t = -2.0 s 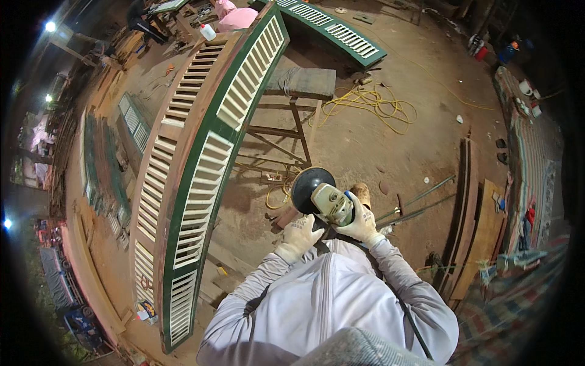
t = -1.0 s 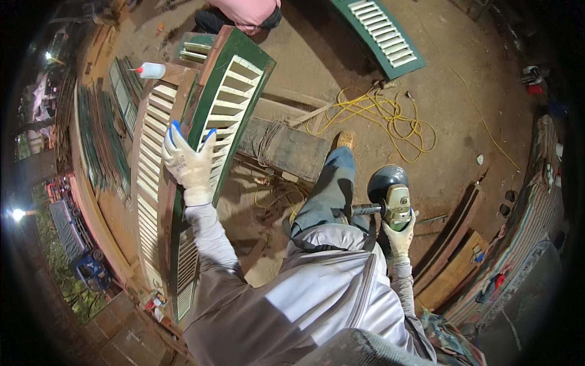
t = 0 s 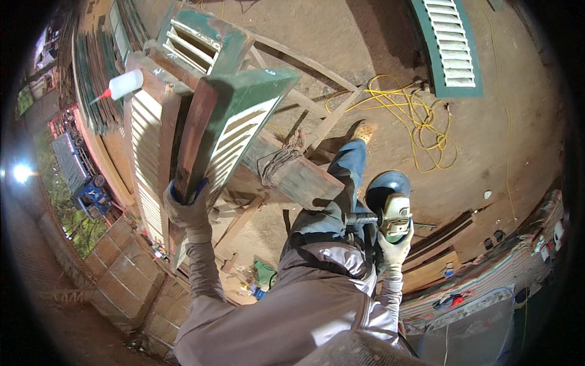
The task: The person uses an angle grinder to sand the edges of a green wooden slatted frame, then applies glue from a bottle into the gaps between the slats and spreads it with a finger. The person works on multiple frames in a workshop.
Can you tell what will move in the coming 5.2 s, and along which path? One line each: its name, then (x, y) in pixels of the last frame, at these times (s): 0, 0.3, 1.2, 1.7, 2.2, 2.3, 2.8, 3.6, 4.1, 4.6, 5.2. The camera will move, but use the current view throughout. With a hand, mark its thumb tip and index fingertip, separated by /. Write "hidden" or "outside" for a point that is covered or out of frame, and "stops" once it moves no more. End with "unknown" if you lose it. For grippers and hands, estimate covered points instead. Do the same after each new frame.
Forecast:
angle grinder with black disc: (395, 215) (400, 226) (399, 234) (382, 246) (325, 255) (326, 251) (330, 249) (334, 249) (329, 248) (314, 246) (304, 269)
green louvered wooden shutter: (208, 160) (217, 155) (194, 176) (194, 176) (204, 168) (207, 162) (207, 158) (237, 167) (260, 169) (242, 207) (255, 174)
left hand: (206, 181)/(173, 181) (208, 173)/(169, 177) (278, 256)/(263, 244) (253, 245)/(227, 236) (166, 242)/(170, 227) (163, 232)/(169, 220) (165, 229)/(169, 218) (192, 239)/(201, 229) (241, 222)/(250, 221) (219, 234)/(221, 232) (210, 202)/(205, 193)
right hand: (380, 233)/(410, 218) (384, 243)/(416, 230) (395, 252)/(412, 243) (370, 254)/(384, 243) (327, 268)/(336, 258) (327, 264)/(339, 255) (326, 259)/(340, 254) (329, 259)/(345, 253) (325, 260)/(342, 252) (315, 265)/(331, 255) (294, 277)/(317, 276)

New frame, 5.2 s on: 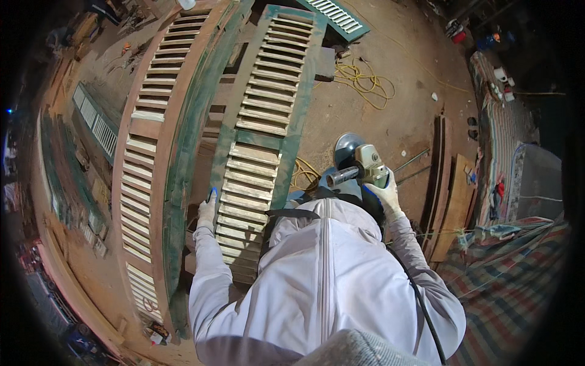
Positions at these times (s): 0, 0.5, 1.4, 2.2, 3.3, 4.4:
angle grinder with black disc: (366, 165) (365, 158) (375, 127) (365, 119) (386, 91) (358, 120)
green louvered wooden shutter: (253, 165) (257, 165) (268, 192) (262, 196) stops
left hand: (215, 191)/(204, 200) (233, 221)/(213, 228) (274, 237)/(247, 246) (368, 139)/(359, 138) (374, 99)/(366, 93) (365, 156)/(346, 147)
right hand: (366, 185)/(383, 167) (364, 176)/(379, 161) (382, 138)/(386, 124) (377, 133)/(376, 107) (407, 148)/(405, 139) (373, 150)/(378, 89)

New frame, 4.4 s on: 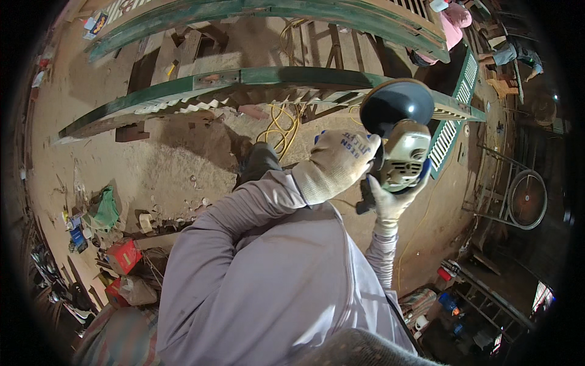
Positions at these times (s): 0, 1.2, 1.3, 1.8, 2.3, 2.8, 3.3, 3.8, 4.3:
angle grinder with black disc: (400, 146) (373, 130) (380, 130) (379, 129) (403, 131) (399, 134) (362, 128) (408, 133) (316, 97)
green louvered wooden shutter: (283, 82) (280, 100) (284, 97) (284, 98) (288, 96) (287, 96) (284, 98) (283, 94) (254, 93)
left hand: (367, 163)/(375, 138) (202, 102)/(201, 82) (198, 107)/(201, 83) (203, 104)/(200, 81) (205, 111)/(201, 84) (208, 108)/(201, 83) (205, 99)/(199, 81) (211, 107)/(204, 79) (214, 90)/(209, 82)
right hand: (370, 174)/(430, 161) (367, 170)/(406, 129) (377, 166)/(412, 128) (377, 167)/(412, 127) (394, 158)/(428, 127) (392, 165)/(427, 130) (362, 167)/(401, 123) (399, 155)/(431, 128) (313, 137)/(355, 84)

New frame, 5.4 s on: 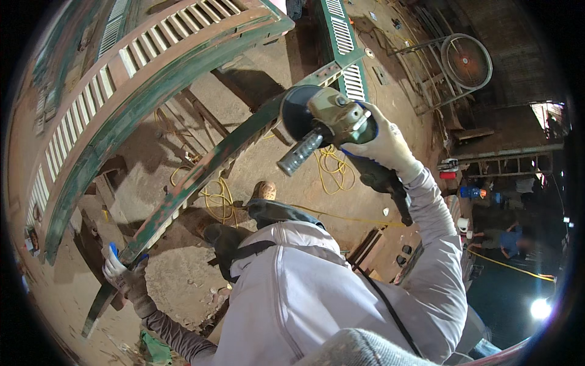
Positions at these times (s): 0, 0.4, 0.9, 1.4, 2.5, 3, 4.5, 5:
angle grinder with black disc: (338, 124) (390, 88) (398, 76) (393, 78) (390, 77) (398, 74) (245, 268) (149, 336)
green louvered wooden shutter: (215, 163) (226, 152) (224, 155) (229, 151) (230, 156) (230, 157) (119, 285) (109, 293)
left hand: (150, 256)/(112, 242) (157, 236)/(130, 231) (141, 251)/(123, 240) (140, 248)/(124, 239) (139, 251)/(123, 242) (142, 249)/(127, 241) (119, 316)/(94, 312) (96, 322)/(82, 315)
right hand: (346, 146)/(361, 102) (389, 98)/(398, 75) (398, 80)/(404, 65) (396, 86)/(401, 67) (395, 88)/(400, 67) (401, 80)/(406, 68) (258, 289)/(266, 261) (162, 353)/(149, 334)

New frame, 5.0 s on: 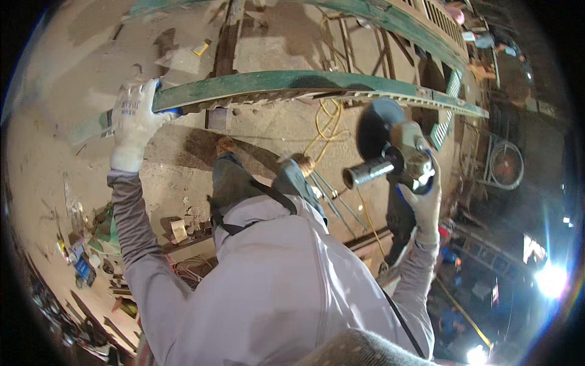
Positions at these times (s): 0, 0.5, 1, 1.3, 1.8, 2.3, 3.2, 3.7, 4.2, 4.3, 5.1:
angle grinder with black disc: (407, 157) (364, 131) (399, 129) (361, 127) (378, 132) (387, 132) (360, 126) (412, 128) (384, 113) (366, 106) (149, 134)
green louvered wooden shutter: (343, 87) (298, 88) (316, 90) (296, 94) (311, 92) (316, 92) (294, 95) (329, 92) (294, 87) (272, 85) (232, 91)
left hand: (171, 111)/(155, 81) (156, 110)/(157, 93) (161, 125)/(158, 97) (154, 120)/(155, 96) (161, 125)/(155, 97) (160, 127)/(153, 100) (163, 121)/(150, 98) (170, 124)/(152, 99) (169, 121)/(153, 91) (153, 126)/(135, 95) (123, 126)/(118, 110)
right hand: (399, 185)/(426, 152) (357, 167)/(395, 124) (390, 153)/(419, 127) (359, 167)/(395, 122) (372, 165)/(406, 128) (376, 165)/(409, 128) (363, 166)/(396, 119) (408, 149)/(432, 125) (382, 138)/(408, 106) (363, 137)/(392, 99) (145, 178)/(170, 107)

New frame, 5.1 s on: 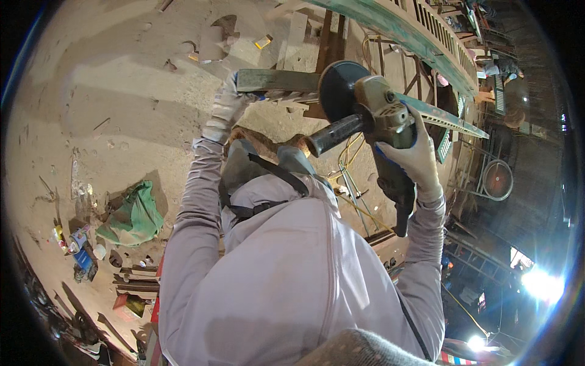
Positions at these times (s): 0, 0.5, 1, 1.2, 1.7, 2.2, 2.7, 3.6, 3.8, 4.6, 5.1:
angle grinder with black disc: (379, 114) (320, 94) (315, 96) (335, 96) (322, 87) (346, 97) (308, 82) (408, 161) (406, 176) (408, 189) (399, 187)
green louvered wooden shutter: (407, 105) (419, 109) (419, 109) (425, 109) (422, 110) (429, 114) (417, 109) (362, 100) (364, 98) (389, 83) (389, 83)
left hand: (258, 93)/(249, 74) (257, 88)/(249, 72) (259, 88)/(251, 72) (263, 90)/(253, 72) (263, 93)/(254, 73) (257, 92)/(253, 75) (258, 91)/(252, 75) (259, 93)/(234, 61) (256, 91)/(228, 62) (395, 164)/(398, 134) (388, 181)/(391, 169)
right hand: (380, 146)/(402, 105) (324, 131)/(346, 74) (325, 139)/(343, 79) (337, 135)/(363, 83) (327, 126)/(351, 71) (342, 132)/(370, 85) (314, 126)/(339, 68) (398, 181)/(421, 165) (397, 195)/(417, 185) (403, 199)/(416, 195) (393, 197)/(403, 195)

